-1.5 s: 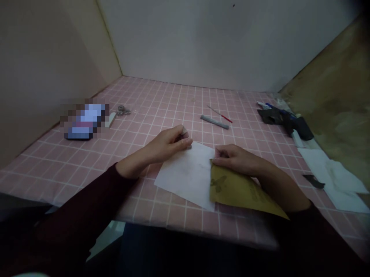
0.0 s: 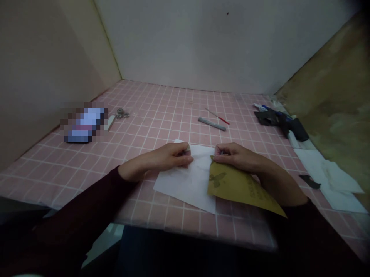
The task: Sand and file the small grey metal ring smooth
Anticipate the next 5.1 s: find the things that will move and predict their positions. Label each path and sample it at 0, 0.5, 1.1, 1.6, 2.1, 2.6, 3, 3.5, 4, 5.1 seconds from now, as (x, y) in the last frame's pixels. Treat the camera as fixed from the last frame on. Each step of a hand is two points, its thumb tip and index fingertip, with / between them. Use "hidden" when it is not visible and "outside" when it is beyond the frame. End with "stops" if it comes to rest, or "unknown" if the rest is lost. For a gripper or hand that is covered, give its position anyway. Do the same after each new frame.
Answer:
small grey metal ring: (188, 154) (195, 152) (197, 152) (205, 161) (207, 158) (205, 154) (204, 153) (206, 156) stops
yellow sandpaper sheet: (240, 189) (237, 179) (251, 193) (232, 206) (224, 205) (216, 201) (218, 202) (224, 202) (223, 193) (219, 205)
left hand: (193, 160)/(185, 160) (197, 148)/(196, 153) (199, 149)/(199, 150) (208, 160)/(204, 162) (207, 159)/(204, 159) (205, 154)/(202, 155) (204, 155)/(202, 155) (206, 159)/(204, 154) (206, 160)/(203, 158) (205, 154)/(201, 158)
right hand: (212, 159)/(221, 161) (218, 147)/(225, 150) (223, 149)/(229, 154) (209, 164)/(214, 164) (208, 163)/(214, 162) (203, 158)/(210, 160) (204, 158)/(210, 160) (205, 159)/(212, 160) (202, 161)/(208, 163) (206, 159)/(212, 160)

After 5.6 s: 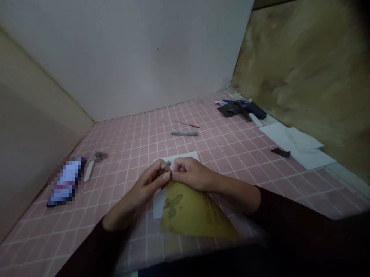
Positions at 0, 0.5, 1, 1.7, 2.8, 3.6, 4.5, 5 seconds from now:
yellow sandpaper sheet: (194, 214) (196, 198) (196, 199) (194, 209) (196, 217) (197, 214) (194, 214) (195, 202)

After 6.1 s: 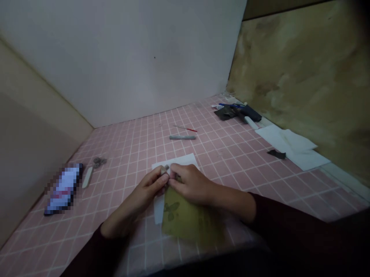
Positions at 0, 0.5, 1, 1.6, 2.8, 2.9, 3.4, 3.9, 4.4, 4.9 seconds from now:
yellow sandpaper sheet: (190, 220) (190, 220) (188, 220) (189, 220) (188, 224) (188, 218) (192, 205) (192, 206) (191, 219) (190, 222)
left hand: (168, 175)/(166, 182) (168, 177)/(166, 182) (167, 178)/(164, 184) (163, 179)/(162, 184) (165, 179)/(165, 185) (165, 180)/(163, 184) (166, 182)/(164, 184) (167, 181)/(166, 182) (167, 178)/(165, 183) (167, 176)/(165, 183)
right hand: (171, 180)/(175, 180) (172, 183)/(175, 181) (166, 184)/(174, 182) (165, 183)/(172, 183) (166, 184)/(173, 183) (164, 185)/(172, 182) (165, 186)/(173, 184) (167, 185)/(174, 182) (168, 184)/(175, 182) (171, 182)/(175, 181)

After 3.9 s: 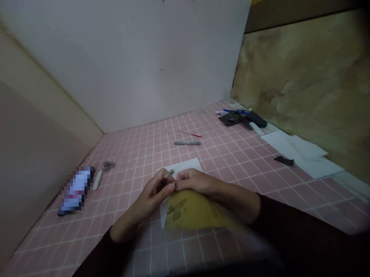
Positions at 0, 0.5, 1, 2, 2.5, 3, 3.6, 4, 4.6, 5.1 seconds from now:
yellow sandpaper sheet: (198, 211) (197, 224) (196, 226) (198, 220) (201, 225) (197, 226) (198, 223) (198, 225) (195, 219) (196, 214)

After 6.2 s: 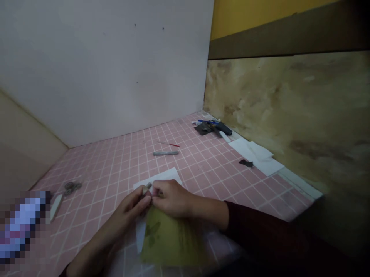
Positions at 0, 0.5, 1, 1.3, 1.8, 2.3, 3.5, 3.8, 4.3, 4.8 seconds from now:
yellow sandpaper sheet: (173, 239) (172, 242) (172, 241) (173, 224) (171, 236) (171, 239) (170, 225) (170, 236) (171, 237) (170, 228)

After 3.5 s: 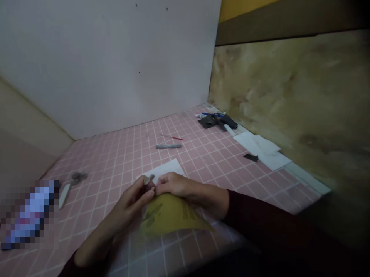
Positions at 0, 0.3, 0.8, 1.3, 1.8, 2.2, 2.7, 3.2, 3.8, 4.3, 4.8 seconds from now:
yellow sandpaper sheet: (173, 215) (173, 225) (174, 226) (173, 218) (173, 215) (172, 223) (174, 216) (175, 220) (173, 229) (173, 230) (175, 230)

